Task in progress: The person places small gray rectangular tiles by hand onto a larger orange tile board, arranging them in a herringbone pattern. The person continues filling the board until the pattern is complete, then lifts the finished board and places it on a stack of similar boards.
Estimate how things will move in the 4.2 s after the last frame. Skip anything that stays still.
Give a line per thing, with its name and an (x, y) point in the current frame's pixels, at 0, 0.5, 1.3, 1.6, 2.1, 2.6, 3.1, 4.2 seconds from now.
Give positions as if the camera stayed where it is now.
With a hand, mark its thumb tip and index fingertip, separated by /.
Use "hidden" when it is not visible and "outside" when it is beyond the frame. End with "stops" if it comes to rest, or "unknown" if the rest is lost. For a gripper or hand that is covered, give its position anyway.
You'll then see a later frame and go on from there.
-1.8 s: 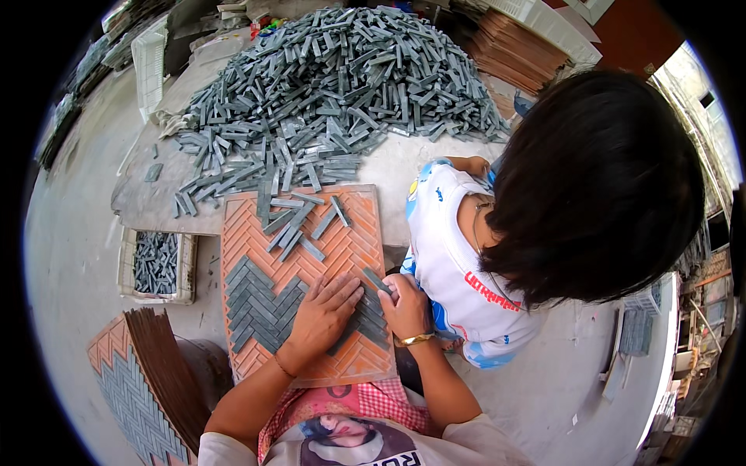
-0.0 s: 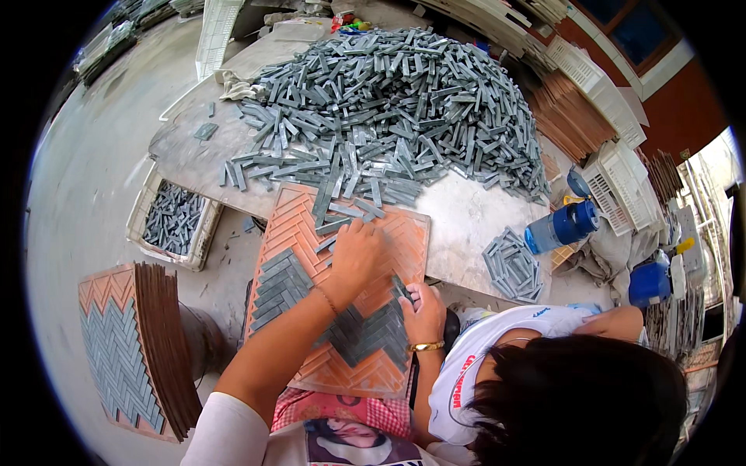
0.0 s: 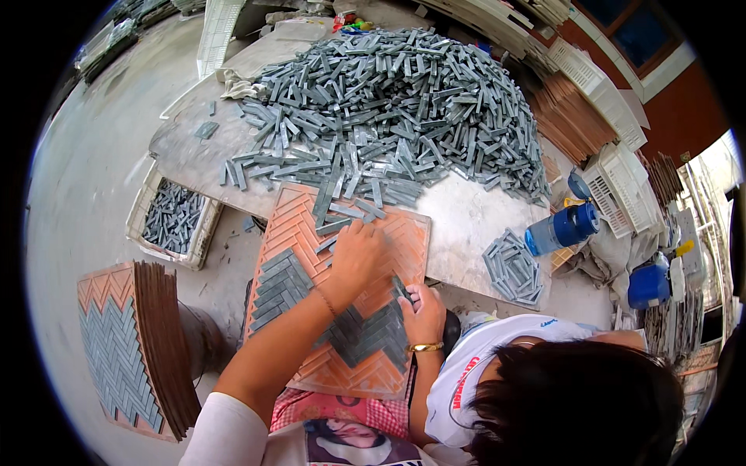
small gray rectangular tile: (341, 254) (341, 254) (341, 254) (341, 254) (341, 254) (341, 254) (378, 298) (384, 292)
left hand: (382, 250)/(378, 242) (371, 305)/(370, 292) (366, 313)/(368, 301) (365, 306)/(365, 300) (361, 319)/(367, 306) (349, 333)/(357, 310) (332, 342)/(336, 325) (367, 309)/(369, 298)
right hand: (403, 300)/(411, 289) (404, 306)/(413, 299) (422, 317)/(427, 312) (398, 309)/(400, 297) (389, 294)/(387, 288) (367, 276)/(371, 265) (390, 293)/(389, 289) (392, 289)/(397, 281)

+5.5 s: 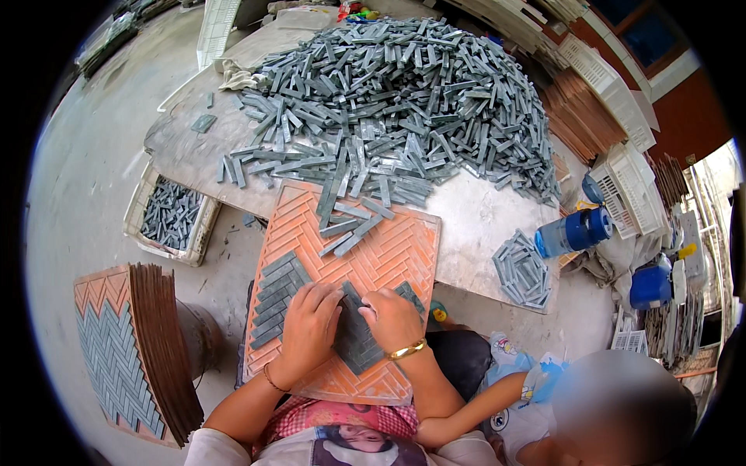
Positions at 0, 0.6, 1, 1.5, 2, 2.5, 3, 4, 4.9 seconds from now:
small gray rectangular tile: (347, 245) (347, 245) (347, 245) (348, 245) (382, 280) (419, 311) (277, 266) hidden hidden
small gray rectangular tile: hidden hidden hidden hidden (355, 243) (355, 243) (355, 243) (379, 265) hidden
left hand: (338, 312)/(341, 294) (349, 302)/(352, 285) (350, 300)/(351, 280) (335, 255)/(332, 248) (363, 286)/(365, 277) (394, 317)/(399, 309) (257, 270)/(263, 269) (356, 273)/(354, 271) (347, 257)/(350, 243)
right hand: (362, 309)/(368, 298) (413, 307)/(422, 296) (437, 306)/(447, 297) (465, 319)/(471, 312) (459, 313)/(464, 307) (419, 309)/(425, 292) (414, 310)/(413, 299) (446, 306)/(445, 298) (442, 301)/(439, 294)

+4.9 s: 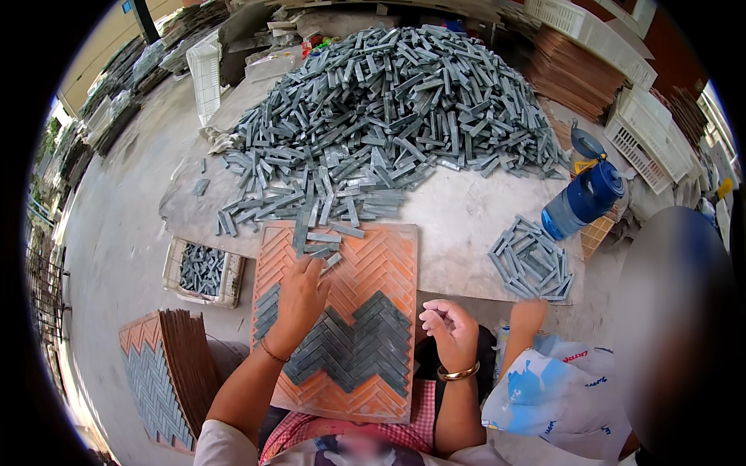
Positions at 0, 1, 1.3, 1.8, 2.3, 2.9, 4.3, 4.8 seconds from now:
small gray rectangular tile: (329, 263) (376, 319) (380, 312) (398, 300) (397, 298) (396, 296) hidden hidden
small gray rectangular tile: hidden (308, 275) (308, 275) (308, 275) (308, 275) (312, 272) (401, 283) (396, 284)
left hand: (329, 282)/(328, 268) (365, 306)/(375, 299) (361, 316)/(365, 300) (363, 313)/(365, 289) (372, 336)/(378, 312) (311, 289)/(309, 271) (359, 330)/(361, 303) (365, 330)/(367, 304)
right hand: (427, 312)/(426, 305) (398, 317)/(397, 312) (403, 311)/(400, 310) (402, 311)/(408, 302) (404, 309)/(408, 303) (396, 300)/(403, 299) (408, 295)/(411, 281) (404, 288)/(405, 279)

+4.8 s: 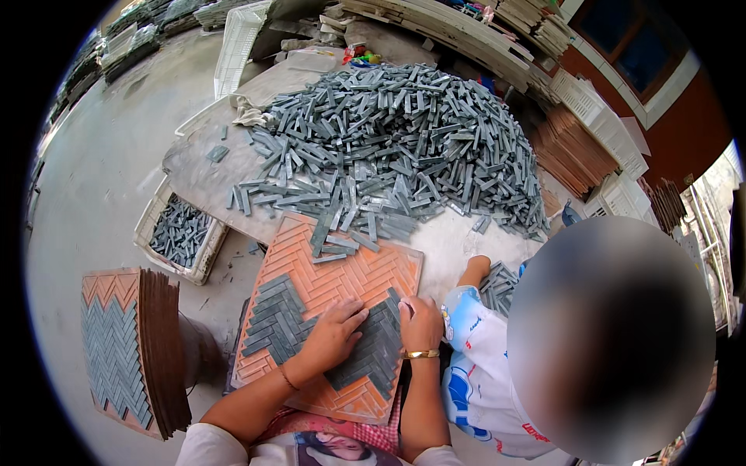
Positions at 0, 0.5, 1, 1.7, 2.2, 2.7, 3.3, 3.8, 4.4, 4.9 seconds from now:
small gray rectangular tile: (330, 257) (347, 254) (412, 292) (405, 295) (402, 295) (398, 294) (399, 294) hidden hidden hidden
small gray rectangular tile: (364, 241) (364, 241) (364, 241) (364, 241) (364, 241) (364, 241) (364, 241) (364, 241) (364, 241) (381, 248)
left hand: (357, 335)/(367, 311) (370, 337)/(378, 312) (366, 340)/(374, 314) (361, 340)/(370, 314) (359, 339)/(368, 313) (356, 339)/(366, 314) (351, 338)/(364, 313) (384, 313)/(389, 279) (400, 358)/(402, 318) (405, 368)/(408, 329)
right hand: (401, 304)/(403, 296) (357, 262)/(363, 256) (413, 301)/(420, 291) (406, 297)/(410, 292) (404, 299)/(408, 294) (405, 299)/(407, 295) (410, 297)/(414, 293) (418, 316)/(417, 313) (414, 303)/(412, 299) (384, 261)/(391, 253)

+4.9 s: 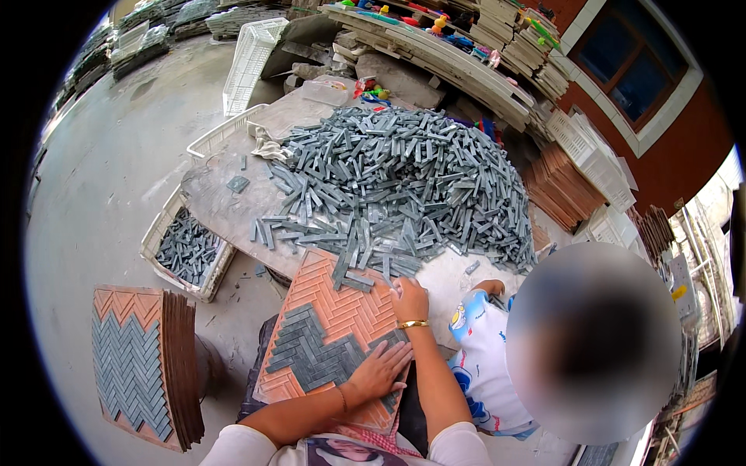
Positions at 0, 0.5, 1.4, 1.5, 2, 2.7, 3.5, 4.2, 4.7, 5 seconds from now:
small gray rectangular tile: (389, 283) (401, 300) (402, 316) hidden hidden hidden hidden hidden hidden hidden
small gray rectangular tile: hidden hidden hidden hidden (365, 249) (403, 314) (408, 317) hidden hidden hidden
small gray rectangular tile: hidden hidden hidden hidden hidden hidden hidden (253, 362) (361, 373) (354, 370)
left hand: (407, 386)/(410, 353) (403, 383)/(410, 350) (404, 382)/(409, 351) (404, 380)/(410, 354) (409, 374)/(419, 355) (346, 250)/(347, 249) (183, 246)/(188, 245) (254, 347)/(259, 348) (363, 363)/(360, 367) (350, 365)/(350, 370)
right hand: (390, 293)/(396, 286) (401, 309)/(406, 301) (401, 305)/(406, 298) (371, 286)/(375, 279) (358, 260)/(365, 247) (404, 321)/(398, 311) (408, 325)/(407, 320) (390, 354)/(396, 346) (361, 386)/(365, 373) (357, 385)/(359, 375)

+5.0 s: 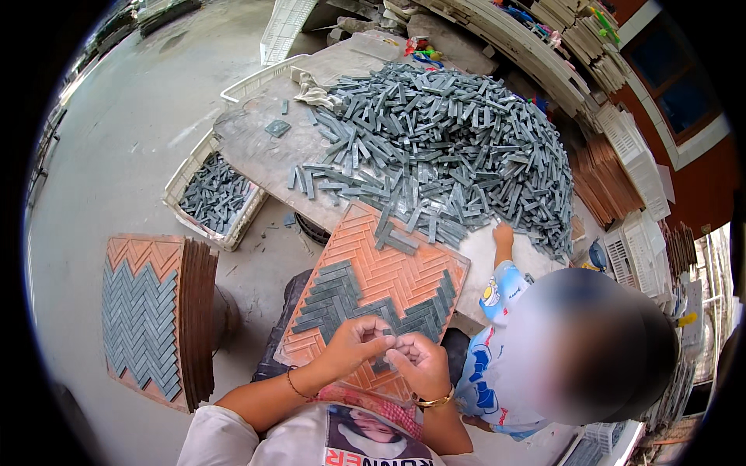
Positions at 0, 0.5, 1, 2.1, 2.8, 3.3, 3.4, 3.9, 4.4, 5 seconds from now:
small gray rectangular tile: (404, 238) (404, 238) hidden (402, 237) (404, 290) (399, 292) hidden hidden hidden hidden
small gray rectangular tile: hidden hidden hidden hidden hidden hidden hidden (419, 225) (404, 279) (399, 274)
left hand: (387, 332)/(385, 338) (229, 232)/(243, 227) (247, 287)/(254, 285) (391, 300)/(391, 289) (381, 318)/(389, 296) (386, 313)/(393, 291) (392, 315)/(399, 290) (399, 321)/(404, 292) (398, 321)/(403, 292) (401, 311)/(409, 282)
right hand: (390, 354)/(393, 343) (416, 287)/(418, 281) (404, 259)/(411, 251) (405, 252)/(409, 236) (405, 300)/(410, 292) (406, 296)/(407, 290) (407, 288)/(409, 284) (413, 231)/(420, 226) (411, 288)/(413, 284) (418, 253)/(424, 254)

